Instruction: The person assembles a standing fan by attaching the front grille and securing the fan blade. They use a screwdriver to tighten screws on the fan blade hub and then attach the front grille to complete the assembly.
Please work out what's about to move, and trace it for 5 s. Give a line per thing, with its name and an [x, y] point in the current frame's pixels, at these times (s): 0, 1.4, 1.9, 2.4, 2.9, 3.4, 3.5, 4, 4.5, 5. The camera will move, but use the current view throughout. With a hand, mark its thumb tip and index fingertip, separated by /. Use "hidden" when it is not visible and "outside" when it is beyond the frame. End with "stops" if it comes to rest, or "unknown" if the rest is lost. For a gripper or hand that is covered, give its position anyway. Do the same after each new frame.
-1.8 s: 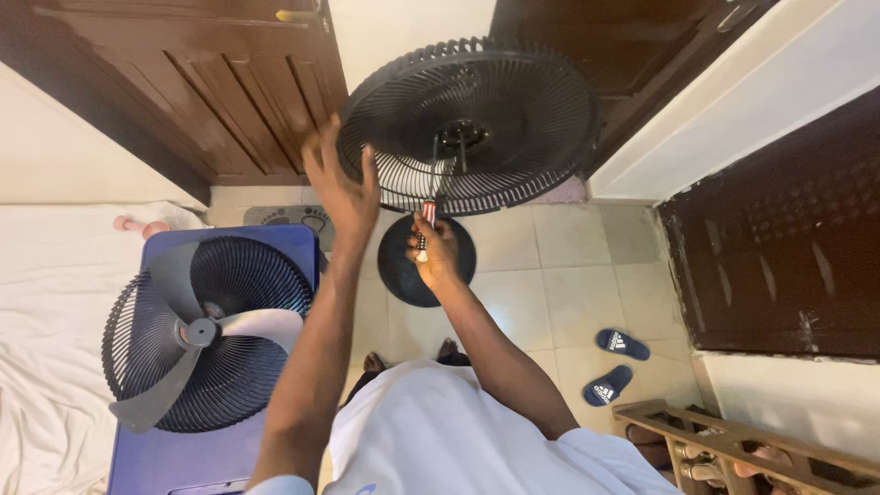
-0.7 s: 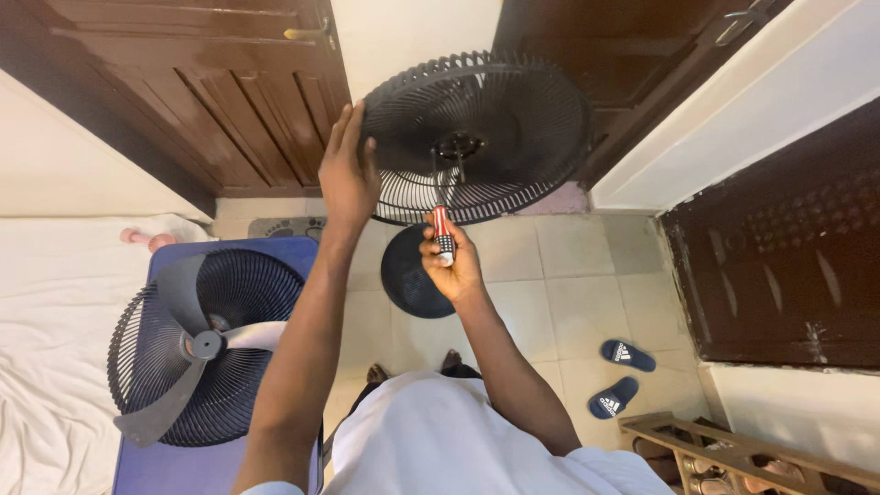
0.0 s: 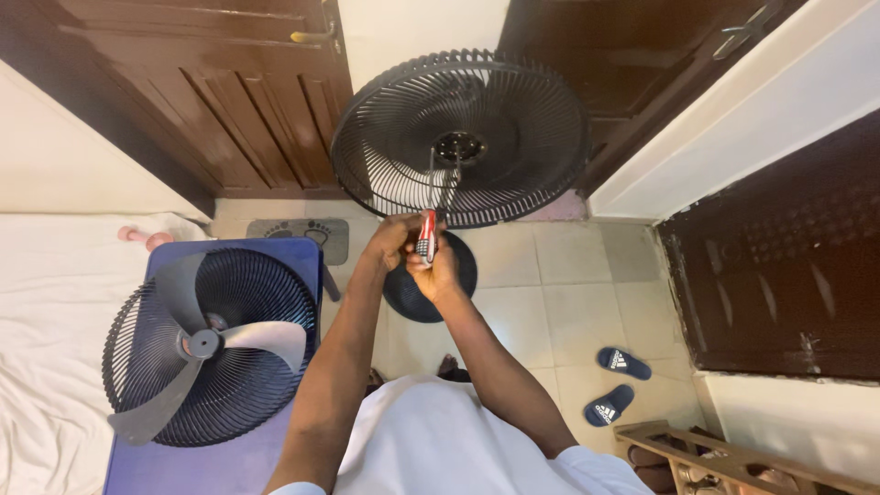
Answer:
black standing fan with rear grille: [457, 151] [457, 151] [457, 151] [457, 151] [459, 152] [462, 158] [467, 166] [456, 157] [459, 148] [459, 148]
left hand: [423, 214]/[435, 223] [424, 212]/[426, 200] [439, 220]/[428, 205] [398, 154]/[389, 142] [430, 81]/[430, 56] [427, 88]/[437, 69] [435, 100]/[444, 76] [403, 105]/[408, 72] [390, 169]/[338, 141] [430, 203]/[432, 206]
right hand: [438, 230]/[422, 233] [431, 242]/[418, 247] [424, 247]/[434, 246] [424, 239]/[431, 240] [428, 218]/[426, 233] [430, 234]/[425, 227] [427, 233]/[419, 227] [433, 235]/[448, 235] [430, 221]/[426, 225] [437, 220]/[424, 227]

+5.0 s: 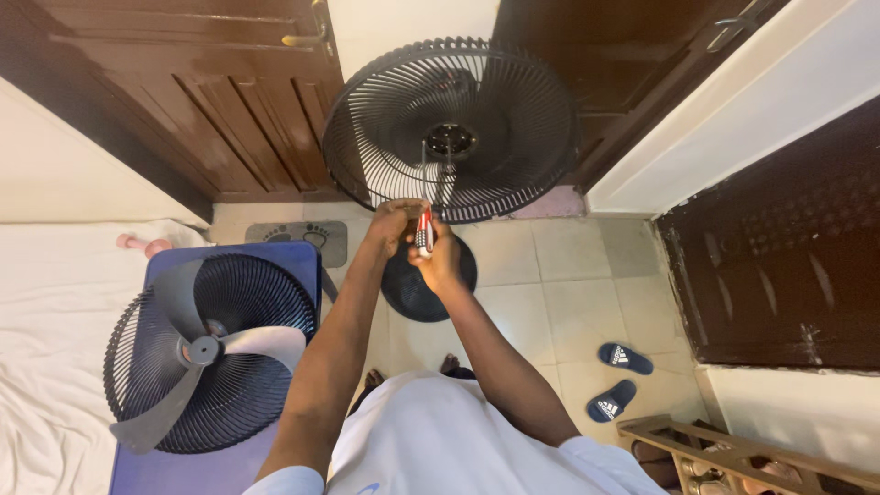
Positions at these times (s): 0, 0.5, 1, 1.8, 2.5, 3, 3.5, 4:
screwdriver with stars-and-stripes handle: [425, 212] [430, 212] [429, 218] [437, 217] [432, 217] [434, 202] [409, 186] [425, 213]
left hand: [426, 202]/[429, 205] [423, 210]/[428, 206] [391, 122]/[352, 91] [364, 107]/[381, 71] [372, 116]/[388, 76] [370, 112]/[384, 75] [366, 112]/[368, 78] [375, 117]/[362, 78]
right hand: [434, 219]/[421, 226] [432, 229]/[422, 232] [425, 238]/[428, 236] [428, 231]/[432, 213] [427, 233]/[436, 209] [431, 218]/[446, 187] [391, 217]/[406, 187] [423, 222]/[422, 220]

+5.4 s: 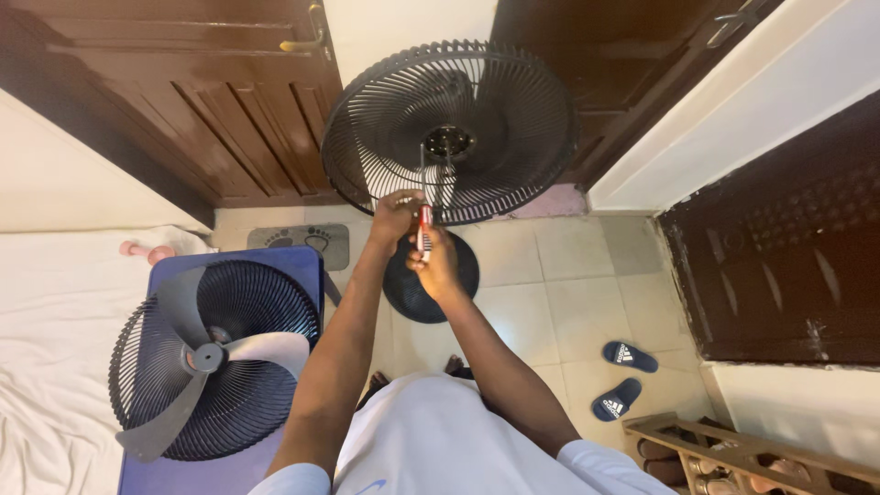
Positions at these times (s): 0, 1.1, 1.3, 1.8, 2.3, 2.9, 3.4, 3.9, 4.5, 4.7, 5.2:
screwdriver with stars-and-stripes handle: [425, 213] [429, 218] [423, 225] [422, 215] [415, 218] [431, 186] [417, 198] [415, 216] [425, 214] [429, 217] [440, 204]
black standing fan with rear grille: [447, 146] [447, 146] [448, 153] [447, 149] [454, 148] [446, 152] [446, 145] [463, 148] [463, 147] [457, 152] [473, 144]
left hand: [427, 202]/[425, 199] [363, 129]/[344, 107] [363, 111]/[361, 81] [341, 122]/[353, 86] [357, 134]/[369, 94] [348, 125]/[357, 87] [345, 124]/[348, 90] [334, 119]/[341, 88] [331, 138]/[335, 102] [330, 143]/[337, 105] [352, 155]/[360, 111]
right hand: [429, 225]/[423, 226] [436, 219]/[425, 226] [429, 228]/[416, 231] [428, 215]/[422, 224] [417, 220]/[409, 221] [431, 212]/[433, 198] [408, 208]/[422, 213] [404, 227]/[427, 200] [415, 226]/[422, 211] [425, 228]/[439, 206] [436, 203]/[440, 197]

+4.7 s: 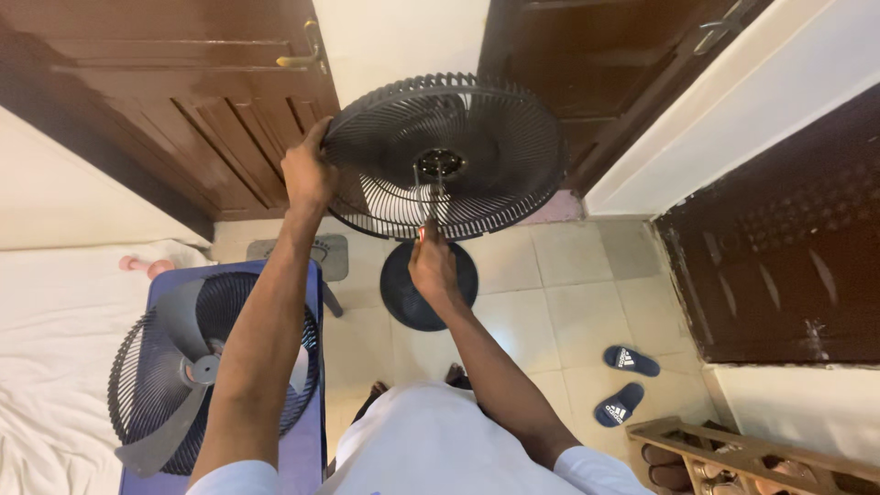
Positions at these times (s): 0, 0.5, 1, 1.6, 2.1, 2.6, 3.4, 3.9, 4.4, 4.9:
screwdriver with stars-and-stripes handle: [422, 227] [432, 214] [437, 217] [426, 219] [426, 213] [428, 213] [447, 272] [462, 267] [465, 260] [464, 258]
left hand: [322, 156]/[328, 118] [344, 168]/[351, 125] [357, 171]/[322, 131] [432, 203]/[430, 216] [430, 200]/[428, 199] [429, 204]/[423, 204] [439, 274]/[443, 263] [456, 277]/[457, 256] [461, 267]/[458, 251] [458, 263]/[456, 248]
right hand: [418, 237]/[432, 215] [428, 213]/[432, 207] [437, 210]/[434, 218] [435, 224]/[420, 227] [430, 227]/[426, 229] [423, 227]/[427, 230] [445, 293]/[444, 288] [461, 285]/[458, 282] [466, 274]/[460, 274] [464, 272]/[459, 272]

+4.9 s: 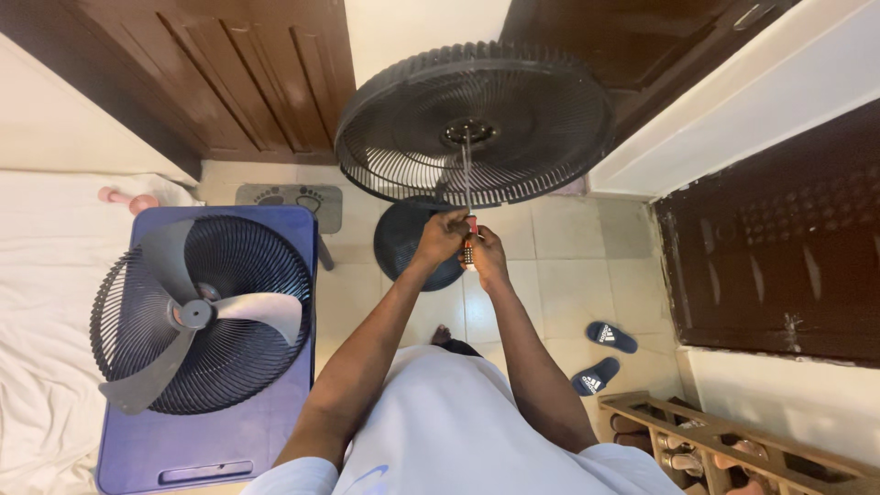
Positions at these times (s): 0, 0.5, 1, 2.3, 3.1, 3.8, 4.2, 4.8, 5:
screwdriver with stars-and-stripes handle: [472, 220] [477, 216] [483, 210] [469, 194] [460, 192] [462, 190] [467, 190] stops
black standing fan with rear grille: [467, 136] [467, 136] [480, 130] [459, 127] [455, 114] stops
left hand: [466, 225]/[465, 209] [419, 190]/[416, 189] [373, 143]/[342, 108] [330, 159]/[327, 129] [454, 191]/[460, 189] [465, 190]/[463, 182] [467, 185]/[470, 185] [471, 195]/[462, 192] [471, 193]/[472, 184]
right hand: [469, 234]/[464, 234] [471, 228]/[470, 230] [477, 226]/[478, 221] [477, 198]/[470, 198] [473, 207]/[460, 206] [465, 212]/[462, 215] [478, 206]/[467, 216] [472, 218]/[482, 218] [485, 212]/[463, 219]

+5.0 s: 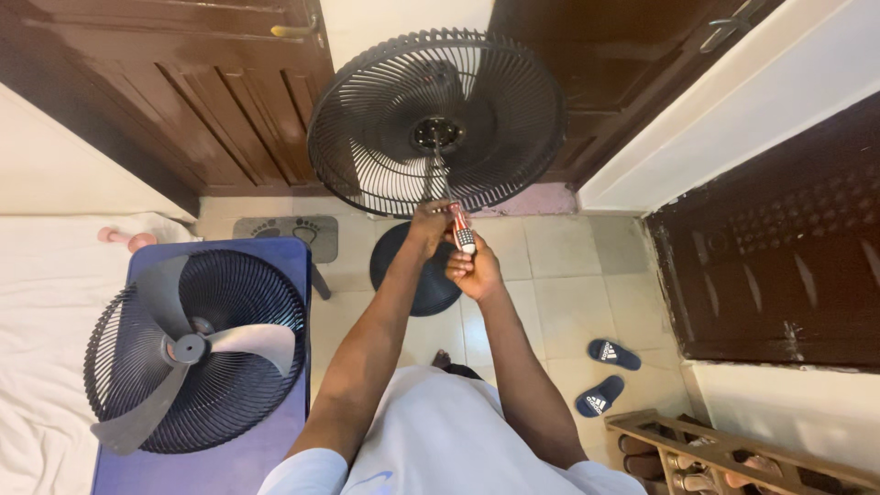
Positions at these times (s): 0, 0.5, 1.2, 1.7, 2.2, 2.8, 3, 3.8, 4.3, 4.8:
screwdriver with stars-and-stripes handle: [457, 210] [454, 217] [459, 209] [454, 208] [453, 209] [453, 214] [454, 207] [450, 213] [450, 214] [486, 199]
left hand: [458, 213]/[458, 204] [456, 208]/[455, 206] [456, 210]/[456, 205] [446, 216]/[452, 208] [453, 206]/[453, 203] [455, 202]/[452, 201] [455, 202]/[454, 197] [451, 202]/[449, 202] [451, 201]/[444, 206] [437, 90]/[407, 37]
right hand: [472, 230]/[452, 238] [465, 229]/[456, 238] [470, 224]/[469, 229] [462, 226]/[459, 234] [464, 224]/[452, 230] [454, 228]/[462, 227] [460, 220]/[448, 229] [466, 225]/[460, 231] [449, 236]/[460, 223] [487, 212]/[488, 196]

